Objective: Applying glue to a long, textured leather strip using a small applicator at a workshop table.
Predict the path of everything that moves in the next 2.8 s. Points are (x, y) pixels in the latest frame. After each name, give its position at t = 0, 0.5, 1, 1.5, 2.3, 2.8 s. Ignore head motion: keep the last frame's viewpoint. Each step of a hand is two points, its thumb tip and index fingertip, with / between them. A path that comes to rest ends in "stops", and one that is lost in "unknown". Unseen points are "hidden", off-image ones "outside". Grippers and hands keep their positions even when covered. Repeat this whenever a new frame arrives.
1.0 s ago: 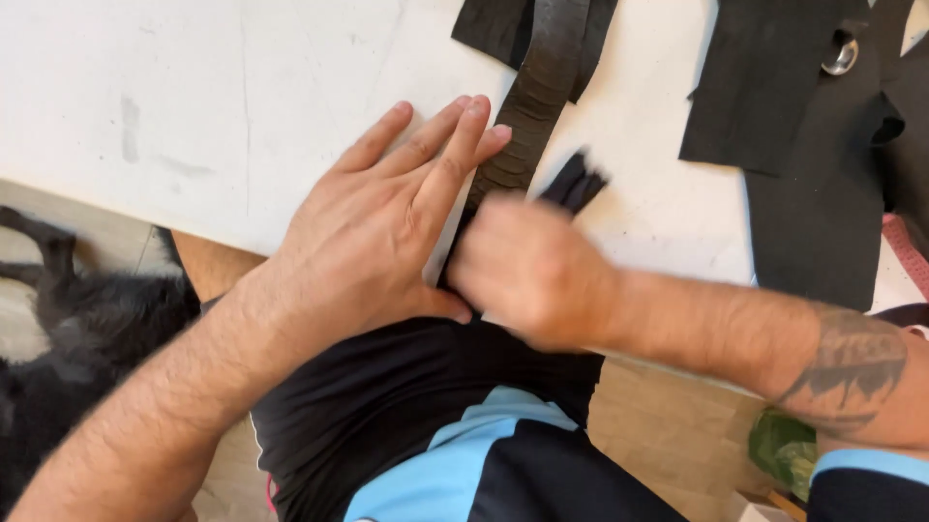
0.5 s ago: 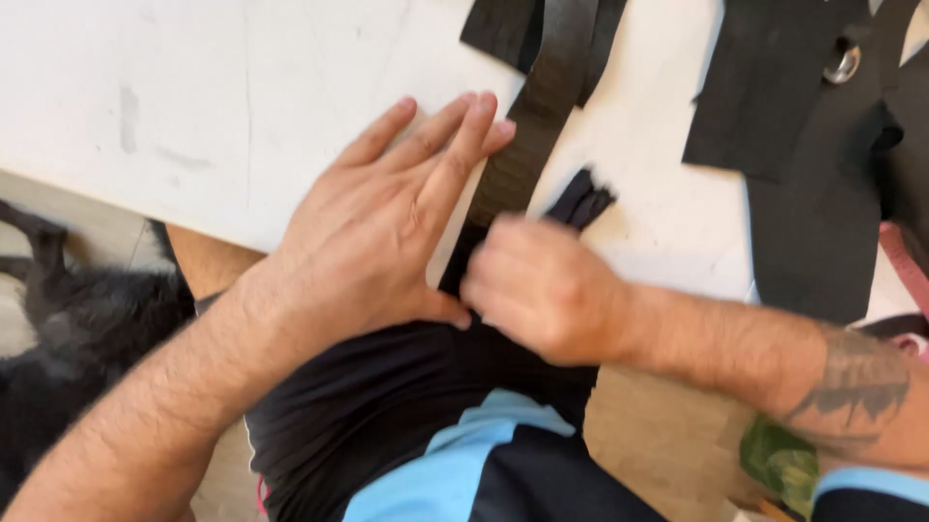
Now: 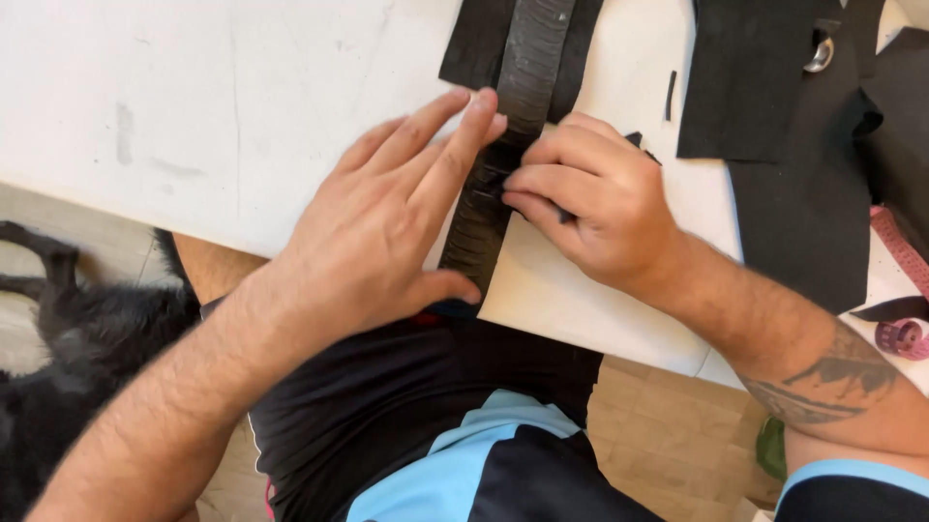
black cloth applicator: (636, 146) (594, 202) (613, 128) (611, 106) (643, 171) (648, 172)
left hand: (464, 312)/(488, 112) (463, 305)/(485, 99) (458, 313)/(489, 112) (458, 309)/(484, 95) (468, 230)/(507, 31) outside
right hand: (505, 187)/(515, 184) (483, 242)/(498, 243) (494, 205)/(502, 208) (468, 207)/(491, 227) (506, 210)/(511, 211) (510, 209)/(518, 209)

